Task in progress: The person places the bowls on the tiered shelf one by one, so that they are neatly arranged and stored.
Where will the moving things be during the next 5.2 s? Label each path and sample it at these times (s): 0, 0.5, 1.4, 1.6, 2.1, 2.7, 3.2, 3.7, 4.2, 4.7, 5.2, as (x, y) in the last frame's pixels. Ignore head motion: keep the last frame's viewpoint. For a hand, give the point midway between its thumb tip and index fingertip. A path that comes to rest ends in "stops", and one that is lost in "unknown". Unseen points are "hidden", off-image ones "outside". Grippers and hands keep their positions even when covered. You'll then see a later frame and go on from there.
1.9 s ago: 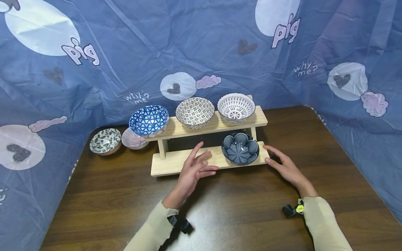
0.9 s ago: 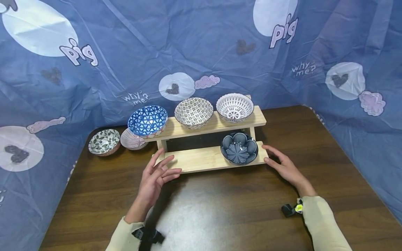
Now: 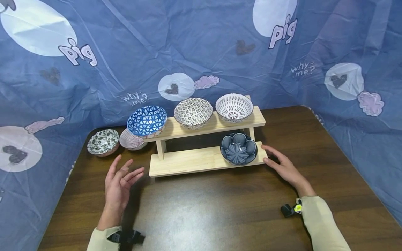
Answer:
green leaf-patterned bowl: (103, 142) (103, 142) (103, 142) (103, 142) (103, 142) (104, 142) (104, 142) (103, 143) (99, 145) (101, 151) (101, 156)
left hand: (126, 158) (110, 162) (102, 157) (101, 156) (99, 150) (98, 147) (98, 148) (98, 148) (93, 150) (93, 156) (92, 160)

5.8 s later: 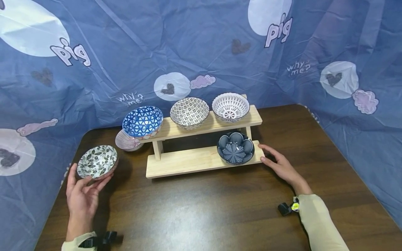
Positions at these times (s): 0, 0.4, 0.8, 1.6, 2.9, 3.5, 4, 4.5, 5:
green leaf-patterned bowl: (97, 162) (100, 163) (108, 164) (128, 165) (162, 165) (175, 163) (183, 160) (187, 158) (191, 156)
left hand: (88, 166) (89, 167) (96, 168) (116, 166) (148, 162) (160, 161) (168, 159) (173, 158) (177, 156)

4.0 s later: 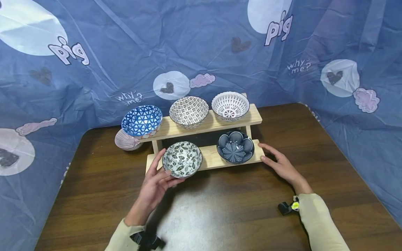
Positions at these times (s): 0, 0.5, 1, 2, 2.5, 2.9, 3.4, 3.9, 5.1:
green leaf-patterned bowl: (182, 160) (187, 158) (191, 156) (194, 155) stops
left hand: (167, 158) (172, 157) (176, 155) (179, 154) (176, 154) (170, 155) (163, 160) (148, 164) (124, 163)

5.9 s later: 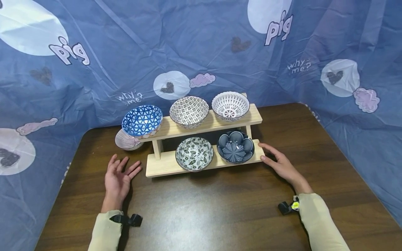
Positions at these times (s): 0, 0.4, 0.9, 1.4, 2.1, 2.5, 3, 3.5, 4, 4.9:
pink striped bowl: (128, 139) (128, 139) (128, 139) (128, 139) (128, 139) (128, 139) (129, 139) (128, 140) (126, 143) (123, 150)
left hand: (120, 155) (119, 152) (120, 148) (122, 144) (122, 141) (122, 141) (122, 141) (122, 143) (119, 146) (114, 153)

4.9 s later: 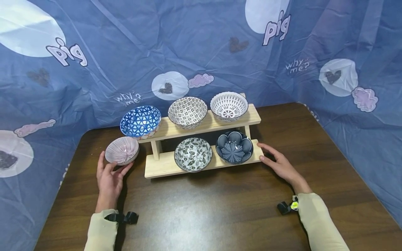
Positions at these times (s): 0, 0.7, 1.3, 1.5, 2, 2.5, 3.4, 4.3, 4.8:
pink striped bowl: (122, 151) (120, 156) (119, 161) (119, 162) (118, 165) (119, 167) (129, 169) (144, 167) (148, 164)
left hand: (112, 154) (111, 159) (110, 164) (109, 165) (107, 168) (107, 171) (117, 172) (132, 168) (136, 166)

